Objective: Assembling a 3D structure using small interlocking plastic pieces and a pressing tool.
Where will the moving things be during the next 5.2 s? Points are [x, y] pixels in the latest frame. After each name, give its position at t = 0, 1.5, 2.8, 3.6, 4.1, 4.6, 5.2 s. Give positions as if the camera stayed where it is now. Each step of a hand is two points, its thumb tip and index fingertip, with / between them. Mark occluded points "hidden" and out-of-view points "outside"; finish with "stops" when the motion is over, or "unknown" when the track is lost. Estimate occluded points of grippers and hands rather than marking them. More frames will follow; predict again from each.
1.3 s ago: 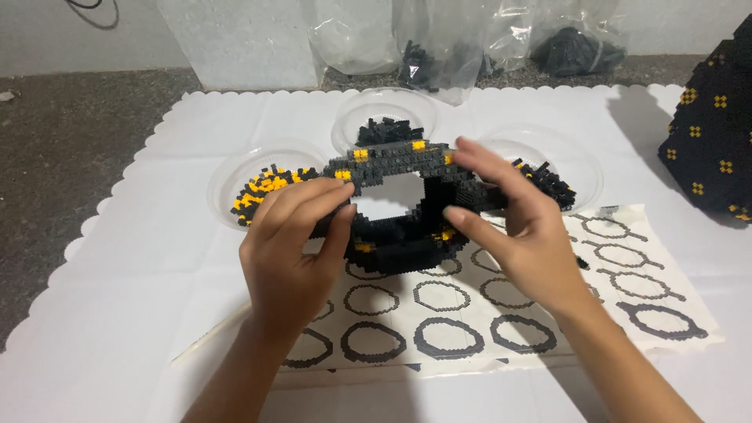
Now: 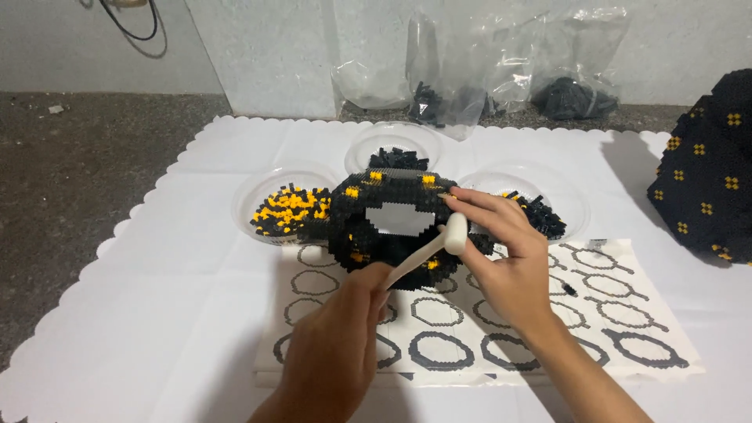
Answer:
hollow black and yellow brick model with two prongs: [397, 228] [398, 220] [395, 222] [402, 244] [402, 236] [417, 258] [436, 260]
small white plastic mallet: [417, 258] [425, 222] [350, 209] [220, 310] stops
left hand: [380, 301]/[387, 276] [393, 258]/[395, 237] [331, 250]/[328, 228] [305, 326]/[344, 291] [420, 258]/[409, 241] [439, 277]/[429, 240] [407, 308]/[427, 258]
right hand: [448, 232]/[447, 202] [447, 229]/[446, 189] [445, 231]/[446, 183] [453, 250]/[451, 200] [451, 252]/[449, 205] [511, 192]/[477, 181] [504, 195]/[463, 199]

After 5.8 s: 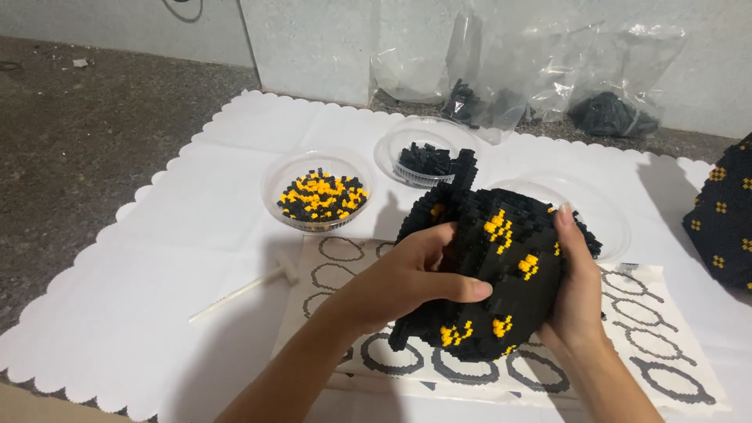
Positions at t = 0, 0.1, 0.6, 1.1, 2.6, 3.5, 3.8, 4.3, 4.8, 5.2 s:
hollow black and yellow brick model with two prongs: [479, 273] [480, 272] [483, 270] [485, 268] [476, 272] [491, 271] [497, 265] [492, 261] stops
left hand: [489, 293]/[500, 261] [490, 291]/[502, 259] [491, 289]/[493, 262] [489, 272]/[487, 275] [493, 250]/[488, 254] [496, 246]/[508, 252] [509, 286]/[506, 219] [494, 280]/[491, 211] [500, 271]/[490, 218] [474, 270]/[475, 205]
right hand: [562, 208]/[515, 212] [562, 207]/[510, 211] [561, 206]/[517, 209] [565, 205]/[534, 215] [556, 218]/[507, 213] [560, 198]/[513, 213] [575, 193]/[505, 200] [542, 211]/[514, 214] [543, 209]/[514, 210] [561, 211]/[541, 224]

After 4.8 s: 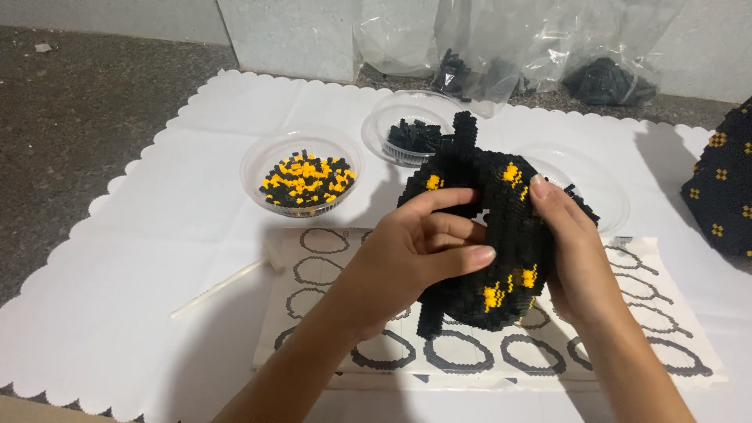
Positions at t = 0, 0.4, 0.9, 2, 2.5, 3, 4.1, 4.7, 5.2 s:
hollow black and yellow brick model with two prongs: [484, 240] [479, 236] [501, 222] [531, 333] [524, 346] [515, 311] [508, 234] [484, 239] [484, 236]
left hand: [488, 251]/[478, 194] [460, 251]/[462, 181] [451, 252]/[478, 192] [503, 225]/[534, 206] [509, 221]/[548, 216] [541, 223]/[569, 222] [477, 241]/[467, 182] [484, 244]/[486, 230] [467, 228]/[466, 232]
right hand: [534, 183]/[504, 185] [553, 184]/[532, 198] [596, 213]/[593, 188] [548, 173]/[501, 164] [484, 213]/[467, 202] [575, 186]/[538, 163] [576, 194]/[603, 157] [544, 209]/[583, 168] [542, 211]/[590, 165]

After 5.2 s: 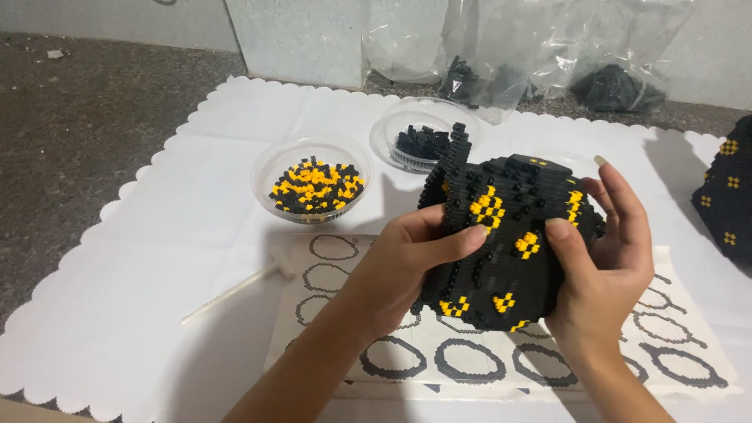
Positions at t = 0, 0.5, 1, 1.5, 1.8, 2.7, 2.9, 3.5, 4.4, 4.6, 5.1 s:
left hand: [482, 235]/[481, 239] [481, 236]/[478, 246] [471, 238]/[466, 249] [475, 241]/[450, 257] [473, 241]/[456, 255] [474, 235]/[488, 235] [454, 222]/[457, 207] [458, 213]/[442, 245] [443, 281]/[446, 260] [444, 286]/[457, 250] [446, 285]/[464, 244]
right hand: [557, 218]/[605, 173] [549, 220]/[597, 176] [555, 211]/[589, 174] [553, 214]/[592, 174] [553, 211]/[589, 173] [554, 208]/[585, 172] [556, 207]/[584, 171] [553, 206]/[570, 171] [567, 195]/[575, 166] stops

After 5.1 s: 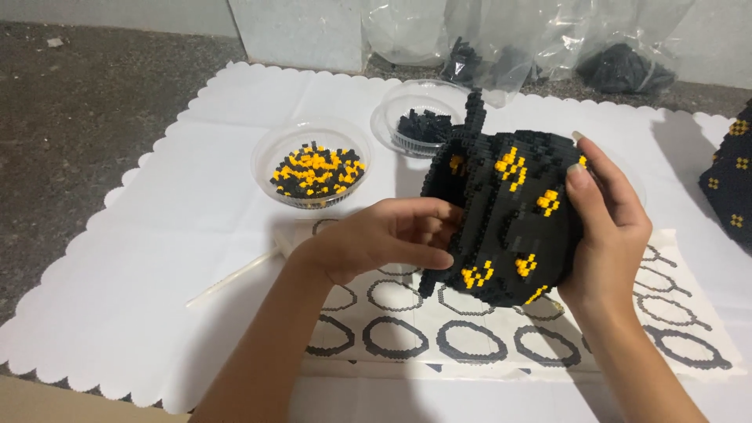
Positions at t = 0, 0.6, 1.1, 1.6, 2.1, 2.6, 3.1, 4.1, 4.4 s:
hollow black and yellow brick model with two prongs: [505, 219] [508, 209] [524, 222] [495, 255] [487, 263] [497, 270] stops
small white plastic mallet: [240, 273] [240, 273] [240, 273] [240, 273] [240, 273] [258, 248] [460, 153] [452, 175] [461, 163]
left hand: [447, 264]/[466, 224] [430, 184]/[436, 164] [449, 213]/[437, 175] [441, 243]/[452, 170] [434, 257]/[433, 184] [242, 262]/[253, 240] [415, 164]/[447, 164] [407, 175]/[421, 182] [414, 167]/[439, 157]
right hand: [575, 174]/[581, 143] [592, 158]/[572, 140] [565, 152]/[537, 162] [534, 164]/[514, 169] [544, 170]/[524, 169] [544, 189]/[485, 172] [540, 188]/[484, 162] stops

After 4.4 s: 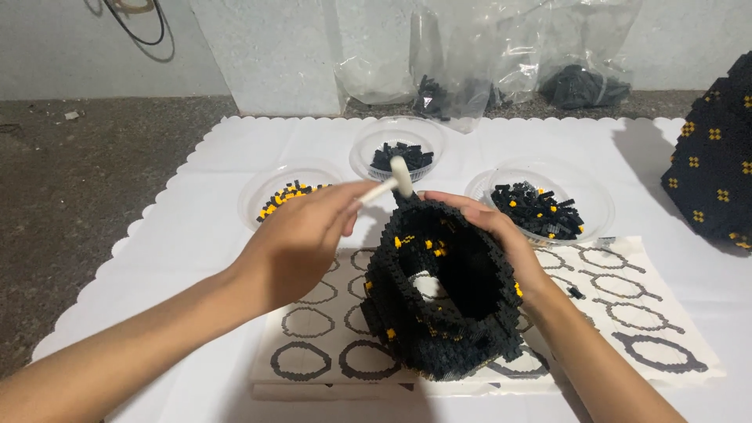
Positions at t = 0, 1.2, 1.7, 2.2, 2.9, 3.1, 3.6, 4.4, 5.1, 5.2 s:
hollow black and yellow brick model with two prongs: [443, 288] [448, 289] [446, 287] [445, 287] [446, 287] [446, 288] [444, 289] [443, 289] [416, 281] [414, 283]
small white plastic mallet: [367, 197] [480, 284] [470, 306] [478, 304] [474, 309] [462, 317] [457, 322] [449, 319] [422, 296] [413, 282]
left hand: [349, 202]/[377, 190] [441, 303]/[490, 276] [422, 326]/[472, 302] [424, 333]/[474, 293] [414, 339]/[465, 296] [408, 355]/[457, 302] [392, 357]/[452, 307] [399, 353]/[440, 315] [412, 296]/[418, 306] [400, 289]/[416, 290]
right hand: [466, 208]/[428, 185] [468, 214]/[427, 198] [468, 216]/[426, 199] [465, 215]/[424, 198] [468, 216]/[427, 200] [467, 217]/[429, 200] [467, 216]/[426, 197] [465, 217]/[428, 198] [467, 228]/[451, 203] [468, 230]/[452, 204]

